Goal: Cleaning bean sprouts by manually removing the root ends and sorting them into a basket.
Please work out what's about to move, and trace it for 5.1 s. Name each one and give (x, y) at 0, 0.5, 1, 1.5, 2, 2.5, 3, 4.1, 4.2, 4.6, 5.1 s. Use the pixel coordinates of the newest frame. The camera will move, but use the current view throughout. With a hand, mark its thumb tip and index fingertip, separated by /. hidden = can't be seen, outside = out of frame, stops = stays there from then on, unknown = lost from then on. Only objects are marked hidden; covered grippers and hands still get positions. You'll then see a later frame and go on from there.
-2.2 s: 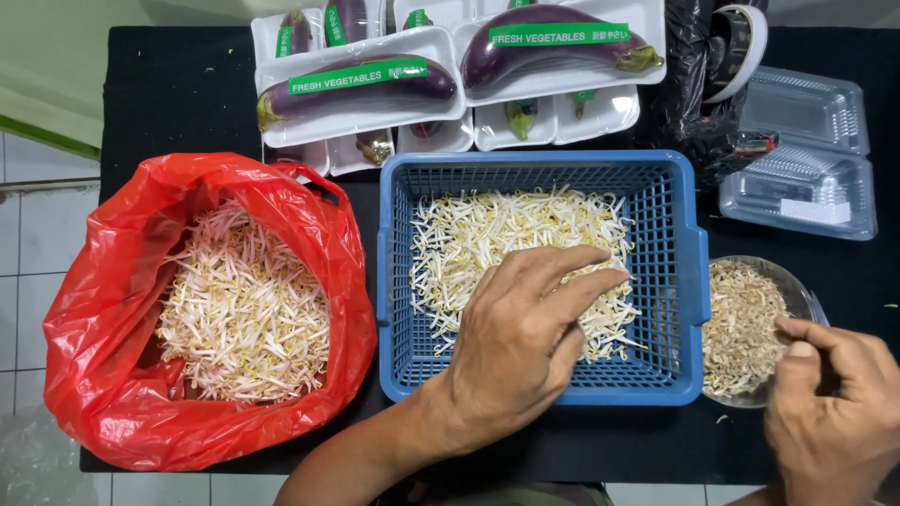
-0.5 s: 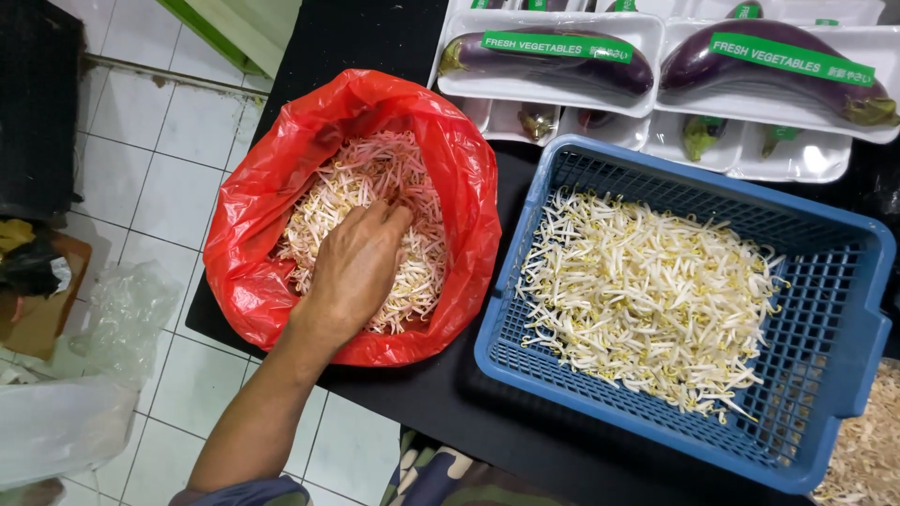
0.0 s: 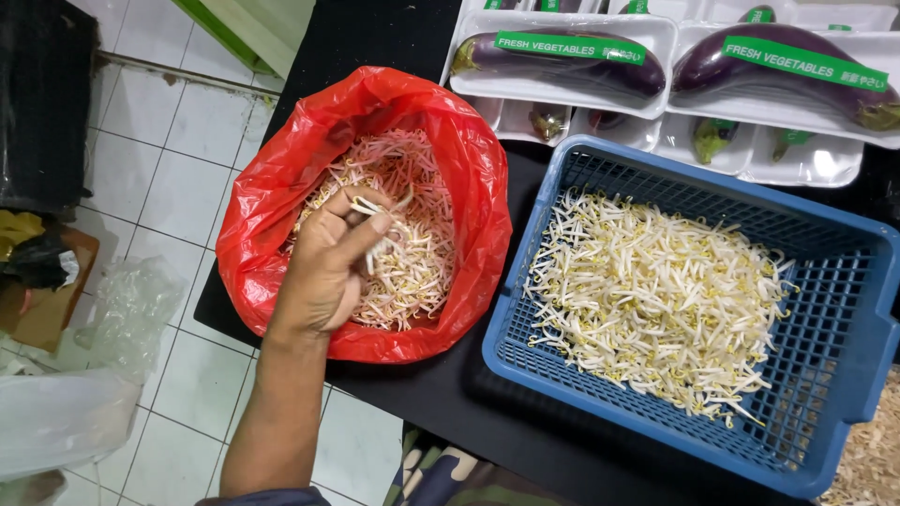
small handful of bean sprouts: (374, 216) (369, 225) (393, 227) (589, 311) (599, 304) (627, 306) (652, 313) (672, 377) (672, 367) (668, 340) (664, 341)
left hand: (391, 221)/(384, 203) (350, 192)/(359, 193) (367, 192)/(390, 157) (594, 262)/(656, 228) (571, 236)/(671, 245) (689, 305)/(702, 288) (709, 310)/(702, 310) (678, 294)/(776, 343) (685, 302)/(757, 338) (725, 361)/(736, 343) (715, 342)/(725, 342)

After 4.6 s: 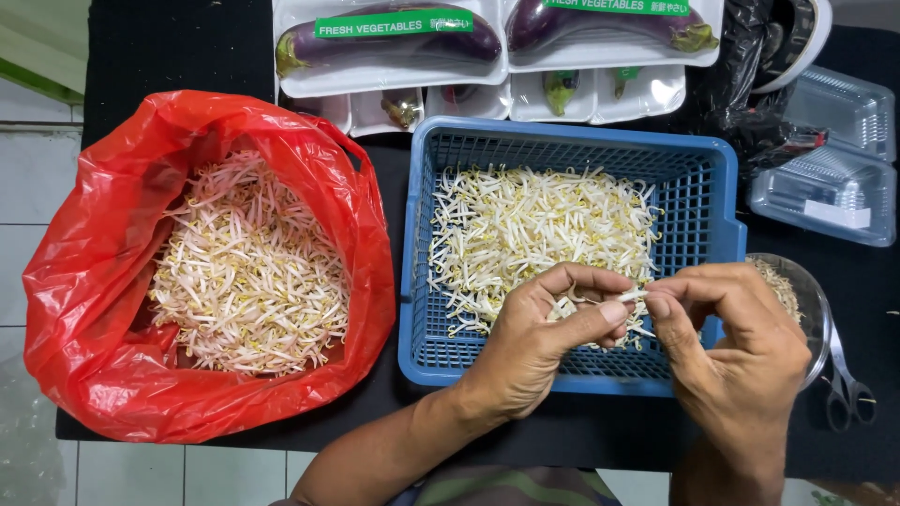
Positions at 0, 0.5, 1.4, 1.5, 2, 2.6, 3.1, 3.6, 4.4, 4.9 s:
small handful of bean sprouts: (570, 302) (568, 302) (565, 336) (558, 324) (571, 330) (586, 368) (573, 345) (580, 343) (573, 329) (568, 316)
left hand: (621, 309)/(627, 288) (610, 291)/(619, 287) (589, 293)/(606, 290) (548, 264)/(612, 279) (600, 302)/(635, 268) (629, 331)/(655, 272) (610, 302)/(633, 269) (577, 267)/(654, 279) (545, 258)/(625, 240) (619, 299)/(622, 295)
right hand: (652, 289)/(655, 296) (627, 311)/(636, 280) (689, 304)/(666, 299) (693, 300)/(672, 278) (791, 326)/(789, 322) (636, 343)/(628, 333) (753, 317)/(740, 313) (767, 328)/(770, 323) (604, 312)/(614, 284) (637, 300)/(642, 289)

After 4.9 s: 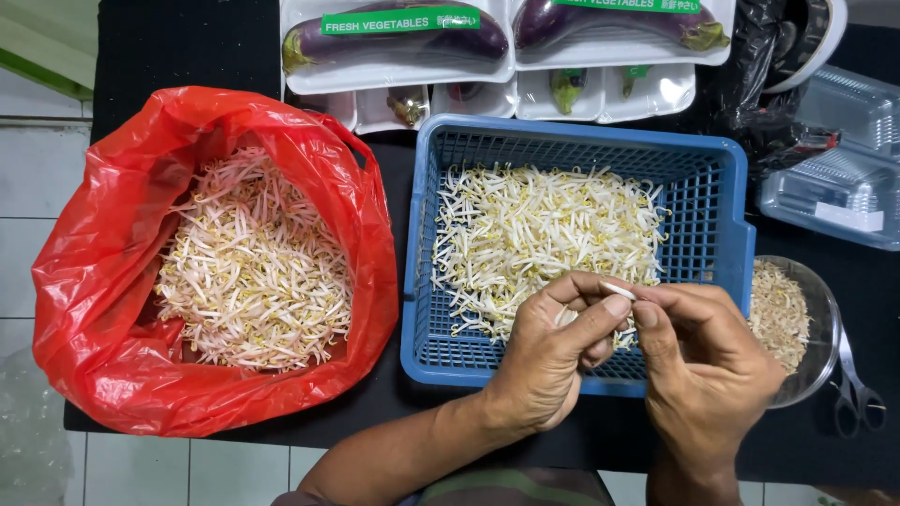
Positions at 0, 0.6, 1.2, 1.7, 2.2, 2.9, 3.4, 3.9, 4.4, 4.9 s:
small handful of bean sprouts: (568, 318) (571, 334) (579, 324) (579, 331) (580, 330) (593, 327) (603, 343) (607, 342) (599, 353) (602, 349)
left hand: (620, 301)/(623, 297) (559, 257)/(629, 293) (543, 252)/(629, 242) (557, 255)/(641, 257) (587, 279)/(630, 285) (648, 320)/(650, 311) (615, 291)/(628, 301) (577, 263)/(671, 269) (583, 267)/(663, 284) (584, 267)/(657, 270)
right hand: (639, 302)/(644, 291) (759, 306)/(755, 299) (660, 373)/(666, 350) (590, 384)/(591, 360) (613, 354)/(621, 332) (657, 319)/(661, 315) (748, 328)/(740, 328) (676, 364)/(688, 344) (625, 347)/(626, 307) (626, 330)/(644, 336)

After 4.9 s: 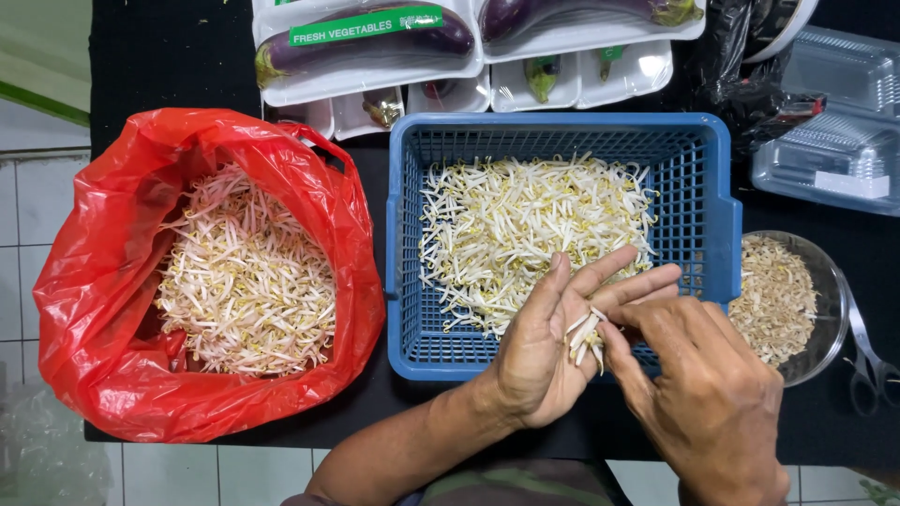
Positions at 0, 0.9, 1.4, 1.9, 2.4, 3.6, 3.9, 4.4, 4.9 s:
small handful of bean sprouts: (585, 337) (579, 320) (577, 320) (569, 324) (593, 347) (578, 327) (594, 337) (574, 327) (565, 333)
left hand: (561, 256)/(640, 254) (635, 310)/(641, 300) (640, 312)/(637, 297) (579, 262)/(617, 275) (564, 258)/(674, 276) (530, 240)/(646, 244) (537, 250)/(660, 243) (523, 246)/(637, 228) (585, 286)/(626, 279)
right hand: (607, 317)/(626, 322) (652, 310)/(656, 300) (646, 304)/(648, 305) (801, 316)/(789, 324) (648, 339)/(651, 318) (848, 331)/(845, 317) (635, 352)/(644, 334) (604, 340)/(611, 318) (645, 314)/(650, 301)

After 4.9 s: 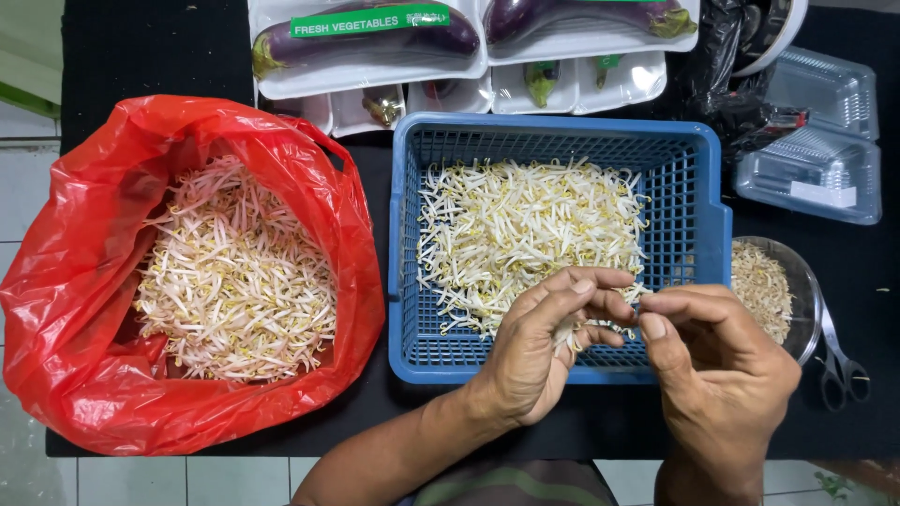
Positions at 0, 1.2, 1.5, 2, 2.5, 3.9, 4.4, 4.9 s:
small handful of bean sprouts: (568, 333) (565, 332) (569, 337) (579, 316) (570, 317) (565, 321) (565, 330) (554, 323)
left hand: (589, 286)/(626, 280) (571, 271)/(621, 268) (592, 284)/(628, 285) (615, 298)/(616, 301) (621, 302)/(621, 296) (536, 248)/(617, 244) (578, 275)/(622, 270) (553, 266)/(609, 263)
right hand: (647, 314)/(651, 301) (637, 320)/(621, 307) (662, 314)/(660, 304) (630, 308)/(644, 294) (631, 299)/(642, 299) (612, 364)/(629, 339) (645, 323)/(649, 323) (680, 285)/(694, 267)

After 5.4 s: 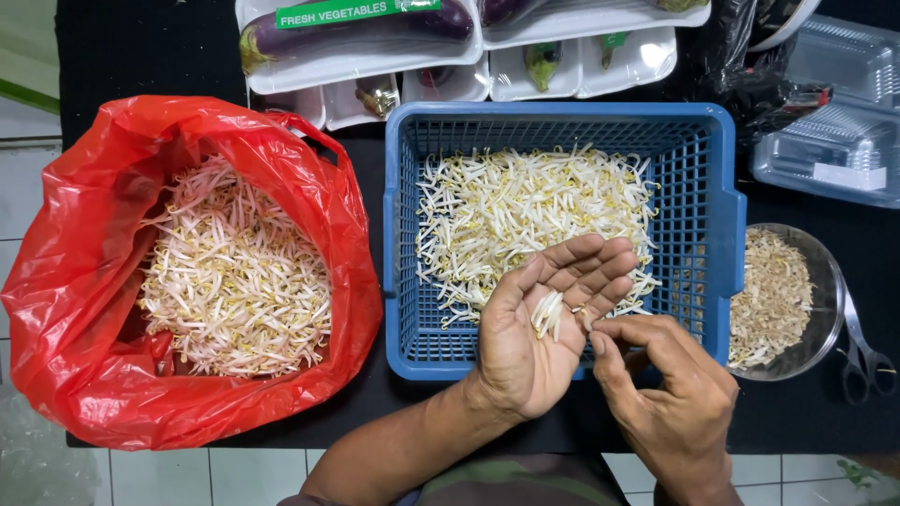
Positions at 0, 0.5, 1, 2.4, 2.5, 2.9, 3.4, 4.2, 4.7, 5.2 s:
small handful of bean sprouts: (548, 313) (569, 321) (576, 349) (584, 334) (580, 327) (600, 334) (587, 327) (596, 329) (587, 329) (578, 321)
left hand: (539, 260)/(599, 242) (625, 312)/(635, 287) (612, 302)/(640, 288) (572, 257)/(659, 258) (564, 252)/(654, 250) (571, 245)/(676, 253) (575, 253)/(661, 253) (556, 244)/(664, 239) (608, 302)/(643, 282) (632, 309)/(630, 300)
right hand: (596, 335)/(598, 332) (653, 308)/(653, 311) (679, 278)/(670, 280) (654, 353)/(660, 336) (724, 334)/(736, 328) (668, 362)/(670, 341) (647, 340)/(650, 335) (683, 356)/(703, 339) (645, 331)/(652, 326) (657, 305)/(652, 315)

